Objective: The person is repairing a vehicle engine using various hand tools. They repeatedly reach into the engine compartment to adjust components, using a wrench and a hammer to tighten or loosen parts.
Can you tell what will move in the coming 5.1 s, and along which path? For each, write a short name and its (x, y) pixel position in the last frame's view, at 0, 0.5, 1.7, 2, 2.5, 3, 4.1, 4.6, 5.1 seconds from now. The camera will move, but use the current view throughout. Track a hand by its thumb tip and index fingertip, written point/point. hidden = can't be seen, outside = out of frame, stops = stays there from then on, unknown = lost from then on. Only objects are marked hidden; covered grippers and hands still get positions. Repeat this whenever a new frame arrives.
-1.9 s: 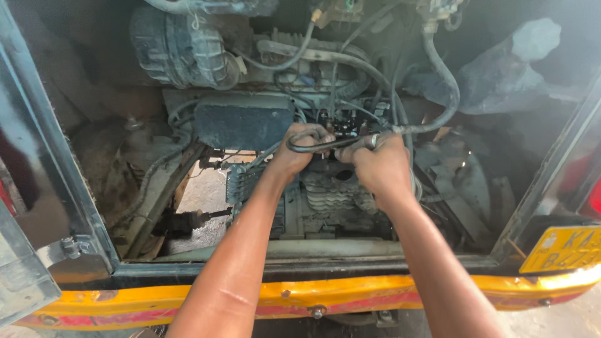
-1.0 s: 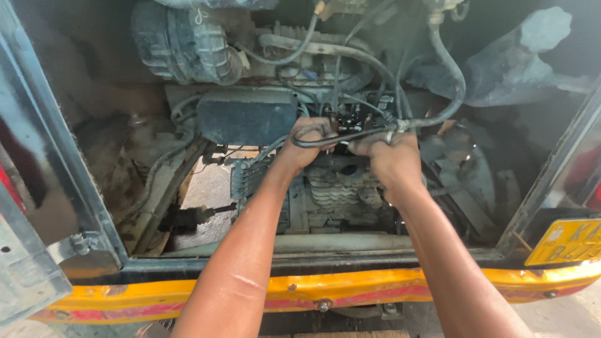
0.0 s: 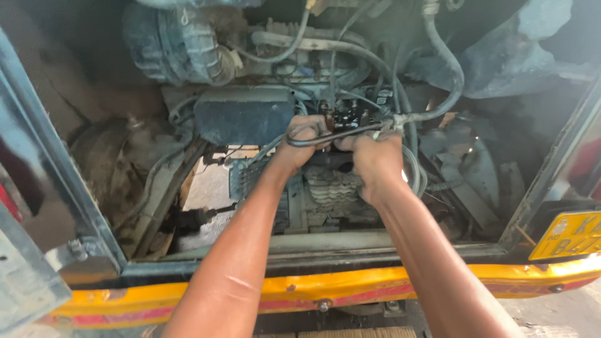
small steel wrench: hidden hidden hidden (346, 142) (357, 146) hidden hidden (306, 129) (303, 128)
left hand: (328, 136)/(326, 142) (327, 134)/(325, 140) (340, 133)/(338, 140) (339, 130)/(335, 141) (335, 144)/(330, 145) (332, 136)/(332, 129) (287, 129)/(290, 120) (303, 124)/(303, 124) (297, 129)/(300, 123)
right hand: (345, 143)/(348, 137) (346, 138)/(352, 136) (361, 140)/(371, 129) (358, 149)/(386, 146) (376, 151)/(377, 129) (352, 143)/(363, 139) (316, 97)/(340, 102) (321, 109)/(334, 108) (318, 120)/(313, 117)

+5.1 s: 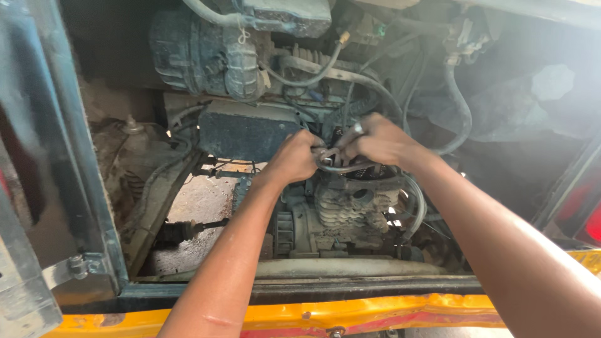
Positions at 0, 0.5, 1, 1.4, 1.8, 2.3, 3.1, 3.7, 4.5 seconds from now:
small steel wrench: (329, 158) (325, 153) (321, 152) (318, 154) (320, 157) (324, 157) (317, 152) (313, 149) hidden
left hand: (318, 157)/(321, 151) (322, 153)/(314, 144) (313, 142)/(311, 149) (310, 146)/(310, 150) (306, 146)/(308, 151) (307, 143)/(305, 151) (306, 152)/(308, 153) (311, 147)/(305, 139) (307, 165)/(308, 157)
right hand: (348, 153)/(338, 148) (330, 166)/(345, 143) (330, 165)/(336, 145) (329, 165)/(333, 146) (330, 165)/(333, 147) (341, 161)/(346, 151) (330, 144)/(328, 139) (331, 150)/(334, 146) (327, 155)/(329, 153)

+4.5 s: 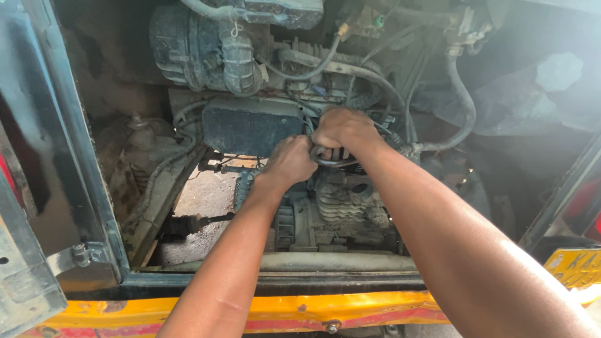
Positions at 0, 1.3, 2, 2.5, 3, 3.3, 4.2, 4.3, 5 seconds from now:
left hand: (307, 160)/(308, 151) (313, 235)/(322, 207) outside outside outside outside outside outside outside
right hand: (325, 150)/(327, 148) (338, 204)/(327, 177) outside outside outside outside outside outside outside

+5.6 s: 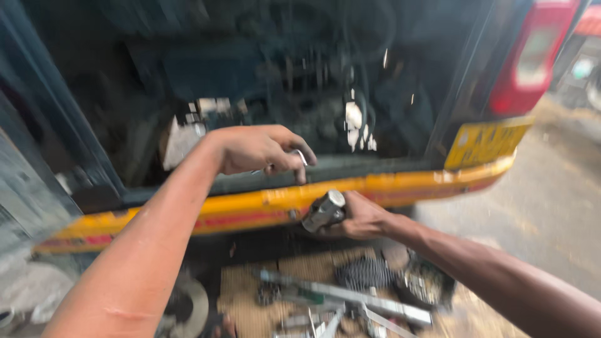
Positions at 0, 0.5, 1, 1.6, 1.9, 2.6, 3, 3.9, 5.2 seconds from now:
steel hammer with metal handle: (329, 214) outside (294, 2) (297, 10) (295, 10) outside outside outside outside
L-shaped hex key: (299, 158) (264, 13) (285, 44) (288, 50) (288, 51) (290, 49) (286, 50) (289, 55) (290, 57)
left hand: (300, 165)/(310, 165) outside (286, 43)/(286, 47) (290, 48)/(288, 51) (291, 48)/(287, 51) (289, 52)/(288, 56) (286, 54)/(284, 59) (288, 57)/(287, 62) (290, 62)/(288, 68)
right hand: (327, 234)/(315, 216) (322, 30)/(344, 14) (302, 52)/(331, 46) (303, 59)/(334, 47) (302, 58)/(329, 52) outside/(304, 4) outside/(295, 4) (286, 13)/(307, 24) (286, 13)/(302, 23)

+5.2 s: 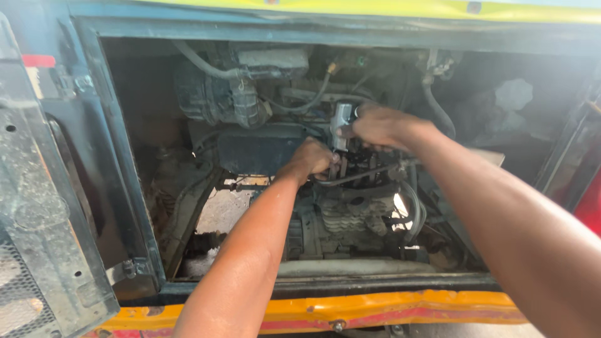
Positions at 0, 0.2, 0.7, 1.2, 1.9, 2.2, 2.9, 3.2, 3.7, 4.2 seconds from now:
steel hammer with metal handle: (347, 126) (355, 107) (358, 101) (351, 113) (362, 105) (359, 127) (362, 117) (368, 122) (374, 107) (363, 122)
right hand: (346, 126)/(359, 131) (346, 114)/(362, 123) (359, 119)/(361, 113) (345, 118)/(365, 111) (347, 108)/(360, 119) (352, 129)/(370, 136) (363, 118)/(370, 119) (364, 118)/(368, 122) (359, 116)/(374, 122) (356, 125)/(372, 125)

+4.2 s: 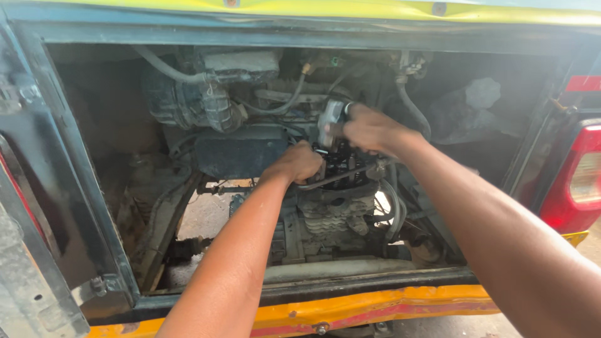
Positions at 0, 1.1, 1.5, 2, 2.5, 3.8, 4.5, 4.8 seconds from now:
steel hammer with metal handle: (335, 124) (361, 112) (348, 113) (337, 117) (353, 131) (351, 112) (384, 168) (403, 258)
L-shaped hex key: (320, 151) (321, 151) (317, 150) (315, 149) (321, 150) (321, 149) (322, 126) (387, 259)
left hand: (316, 161)/(309, 158) (318, 156)/(307, 150) (311, 155)/(308, 152) (311, 154)/(306, 152) (321, 161)/(319, 143) (318, 157)/(309, 148) (324, 144)/(325, 142) (393, 277)/(382, 271)
right hand: (328, 127)/(345, 127) (340, 109)/(356, 122) (335, 115)/(354, 120) (326, 126)/(351, 123) (342, 142)/(367, 138) (332, 115)/(354, 126) (361, 181)/(383, 155) (394, 270)/(396, 230)

